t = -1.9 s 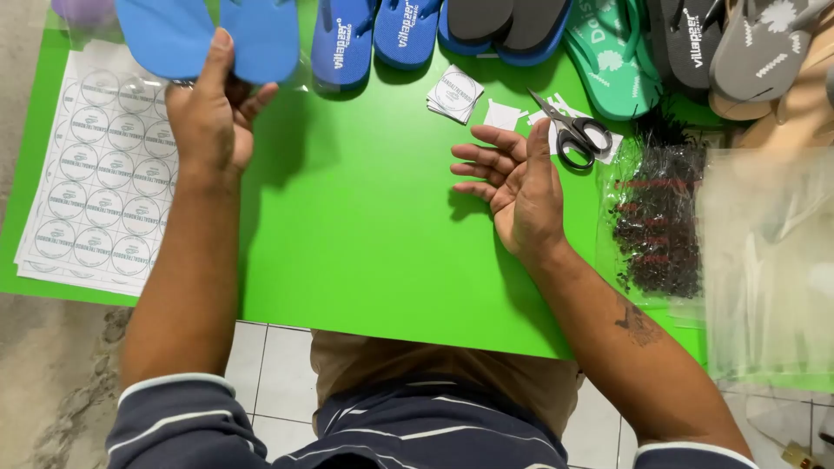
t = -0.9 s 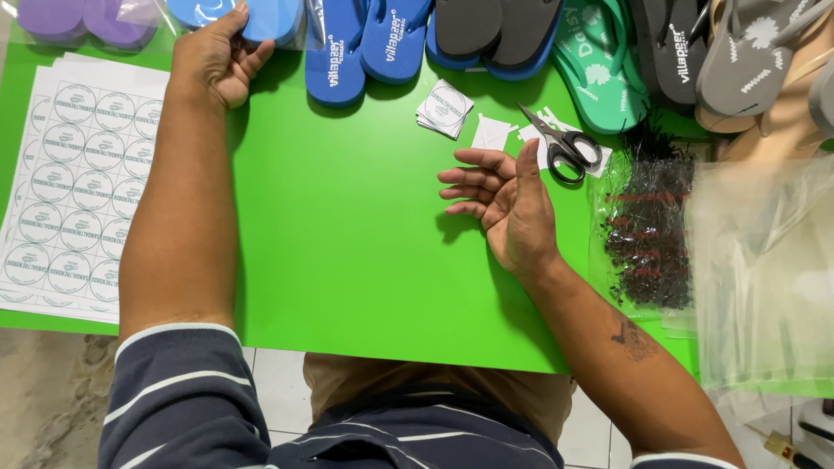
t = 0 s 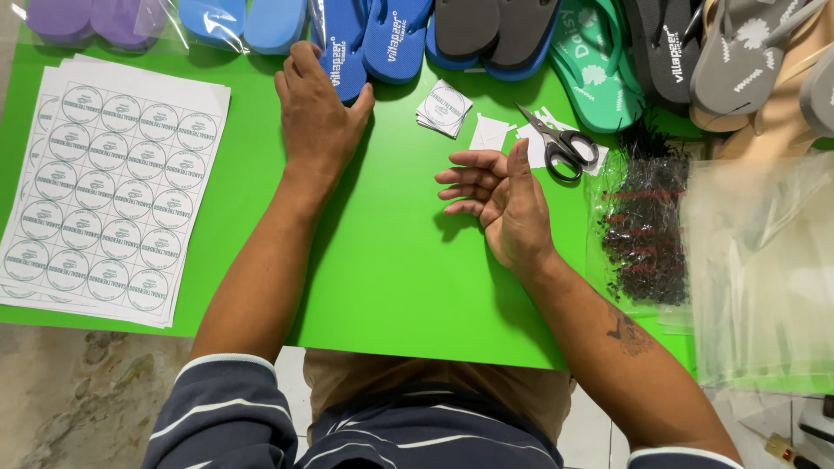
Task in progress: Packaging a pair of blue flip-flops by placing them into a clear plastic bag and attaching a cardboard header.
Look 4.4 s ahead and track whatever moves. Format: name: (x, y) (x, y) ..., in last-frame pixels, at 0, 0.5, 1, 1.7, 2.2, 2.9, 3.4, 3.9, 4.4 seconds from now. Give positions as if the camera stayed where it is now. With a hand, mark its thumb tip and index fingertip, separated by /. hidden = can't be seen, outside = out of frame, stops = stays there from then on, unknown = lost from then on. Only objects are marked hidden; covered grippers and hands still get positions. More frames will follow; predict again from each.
royal blue flip-flop: (396, 30) (396, 30) (396, 30) (415, 16) (423, 4) (624, 60) (554, 70) (597, 65) (602, 69)
royal blue flip-flop: (341, 36) (347, 29) (342, 24) (342, 24) (342, 24) (342, 24) (368, 5) (506, 122) (495, 124)
left hand: (368, 86)/(319, 59) (375, 83)/(336, 46) (399, 55)/(371, 32) (419, 59)/(378, 3) (435, 60)/(476, 28) (427, 59)/(404, 26) (382, 19)/(370, 35) (540, 119)/(507, 139) (515, 180)/(486, 105)
right hand: (524, 148)/(453, 161) (523, 148)/(451, 163) (517, 150)/(449, 169) (510, 154)/(447, 173) (505, 155)/(448, 175) (574, 146)/(547, 104) (519, 165)/(502, 119) (548, 156)/(530, 127) (564, 152)/(527, 103)

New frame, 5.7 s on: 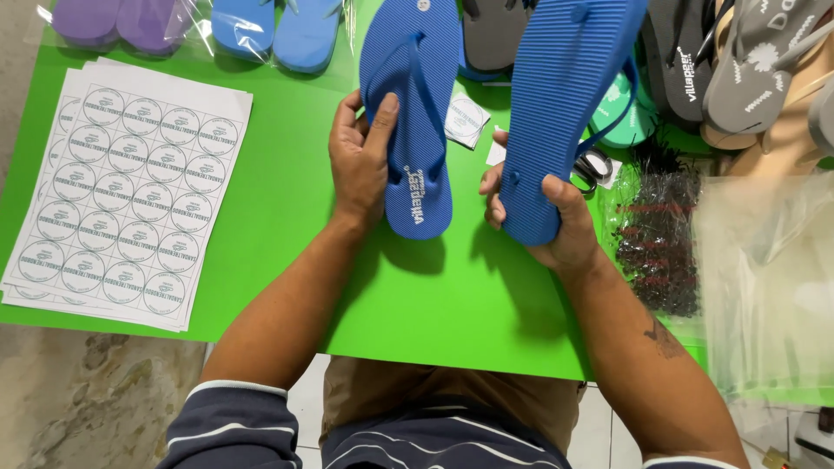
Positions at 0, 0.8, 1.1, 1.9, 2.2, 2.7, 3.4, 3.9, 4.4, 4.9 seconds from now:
royal blue flip-flop: (563, 91) (446, 164) (451, 195) (403, 210) stops
royal blue flip-flop: (410, 107) (298, 97) (346, 119) (528, 175) (532, 173) (523, 130) (565, 201) (559, 207) (508, 247) (507, 247)
left hand: (397, 95)/(389, 89) (312, 102)/(353, 47) (352, 136)/(424, 105) (475, 186)/(498, 201) (466, 178)/(498, 200) (497, 187)/(512, 173) (513, 261)/(535, 241) (517, 275)/(530, 253) (515, 202)/(510, 164) (510, 197)/(511, 174)
right hand: (555, 184)/(498, 139) (461, 226)/(501, 174) (458, 246)/(479, 182) (589, 131)/(572, 145) (602, 134)/(586, 146) (554, 158)/(561, 122) (617, 136)/(611, 112) (591, 139)/(592, 126) (503, 197)/(511, 162) (497, 194)/(505, 169)

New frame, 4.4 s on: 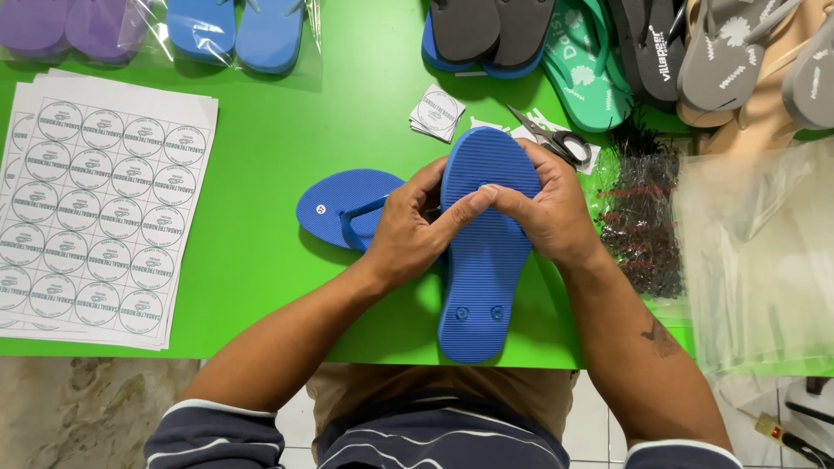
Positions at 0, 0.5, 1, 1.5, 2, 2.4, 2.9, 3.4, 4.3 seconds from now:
royal blue flip-flop: (367, 214) (367, 214) (367, 214) (384, 236) (345, 215) (424, 222) (424, 168) (521, 108) (442, 139)
royal blue flip-flop: (485, 244) (483, 244) (454, 222) (410, 213) (442, 192) (345, 163) (292, 143) (386, 234) (387, 261)
left hand: (490, 196)/(485, 156) (485, 191)/(486, 166) (404, 136)/(447, 153) (362, 120)/(443, 126) (475, 206)/(378, 99) (300, 132)/(321, 84) (221, 91)/(303, 31) (384, 153)/(374, 168) (384, 113)/(384, 109)
right hand: (480, 190)/(486, 154) (474, 187)/(481, 161) (512, 158)/(484, 154) (445, 274)/(446, 221) (451, 241)/(490, 254) (451, 224)/(451, 206) (443, 222)/(482, 142) (513, 160)/(541, 112) (444, 203)/(507, 129)

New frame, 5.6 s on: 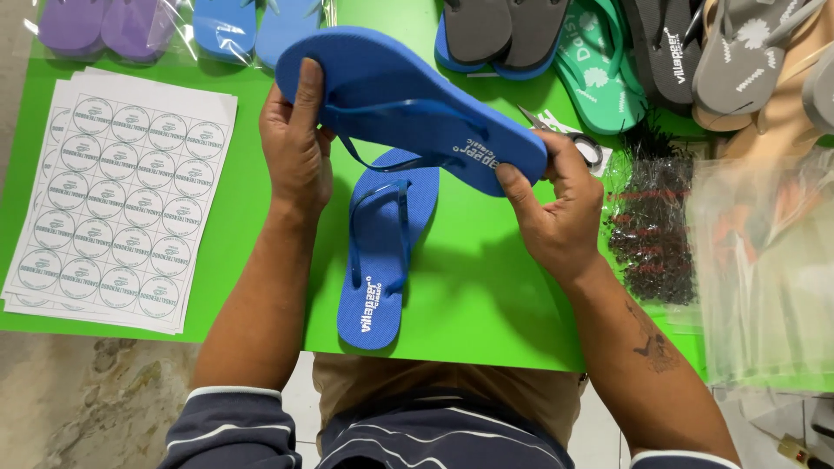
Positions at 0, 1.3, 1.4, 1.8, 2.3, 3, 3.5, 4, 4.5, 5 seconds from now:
royal blue flip-flop: (410, 111) (519, 128) (526, 128) (472, 161) (447, 207) (467, 209) stops
royal blue flip-flop: (384, 245) (384, 245) (392, 266) (370, 219) (368, 229) (393, 215) stops
left hand: (312, 73)/(321, 62) (416, 219)/(390, 173) (408, 262)/(393, 199) (359, 176)/(339, 171) (360, 189)/(345, 178) (381, 162)/(368, 156) (367, 156)/(375, 144) (547, 294)/(566, 287) (624, 278)/(650, 226) (649, 297)/(650, 228)
right hand: (505, 168)/(523, 139) (565, 130)/(565, 107) (573, 130)/(568, 107) (491, 172)/(521, 114) (460, 212)/(480, 161) (487, 190)/(484, 186) (483, 175)/(506, 172) (601, 129)/(553, 167) (692, 119)/(626, 157) (724, 87)/(669, 136)

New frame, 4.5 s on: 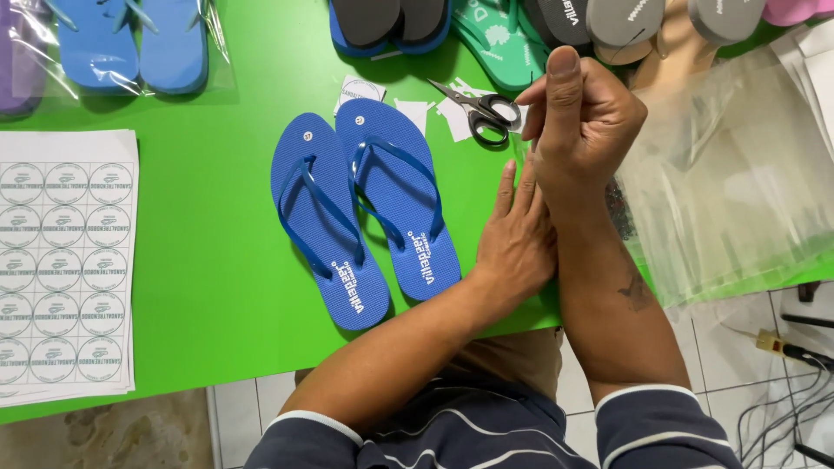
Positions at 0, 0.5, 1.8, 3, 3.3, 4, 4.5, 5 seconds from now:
thin black plastic tag fastener: hidden hidden hidden hidden (563, 99) (608, 41) (534, 85) (453, 122)
left hand: (565, 226)/(578, 169) (592, 238)/(577, 171) (586, 246)/(599, 209) (594, 247)/(615, 179) (611, 261)/(595, 171) (611, 261)/(596, 173) (508, 155)/(540, 124) (283, 104)/(302, 104)
right hand: (564, 55)/(523, 107) (588, 16)/(558, 77) (552, 121)/(546, 118) (553, 113)/(556, 111) (572, 97)/(574, 91) (634, 8)/(639, 15) (571, 87)/(581, 85) (613, 24)/(623, 29)

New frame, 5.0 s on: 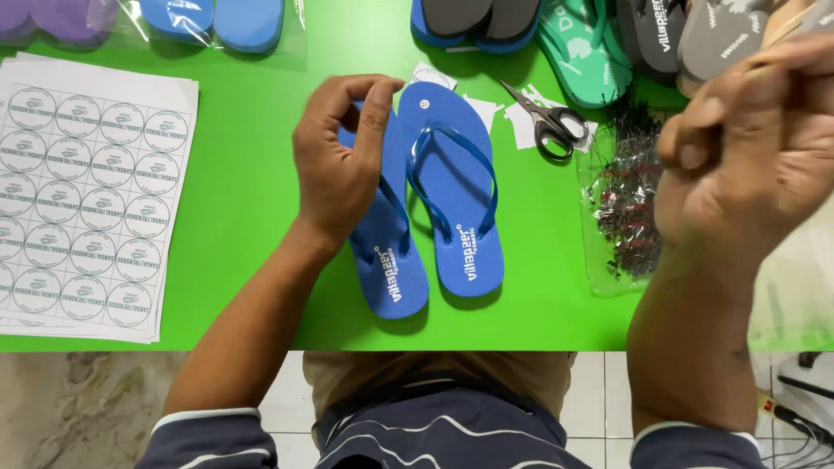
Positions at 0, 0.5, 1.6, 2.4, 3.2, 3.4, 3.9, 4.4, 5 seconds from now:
royal blue flip-flop: (384, 215) (384, 215) (371, 202) (372, 197) (355, 202) stops
thin black plastic tag fastener: (547, 136) (471, 153) (431, 186) (409, 195) (413, 180) (415, 177) (427, 174) stops
left hand: (384, 88)/(399, 91) (404, 132)/(396, 117) (367, 180)/(363, 173) (390, 200)/(387, 172) (380, 186)/(375, 182) (387, 176)/(376, 173) (419, 174)/(418, 166) (422, 172)/(421, 157) (419, 175)/(419, 159)
right hand: (764, 67)/(767, 73) (480, 160)/(490, 124) (439, 174)/(450, 186) (430, 180)/(432, 181) (446, 175)/(455, 172) (446, 173)/(455, 171) (438, 175)/(452, 172) (438, 169)/(443, 166) (435, 174)/(441, 173)

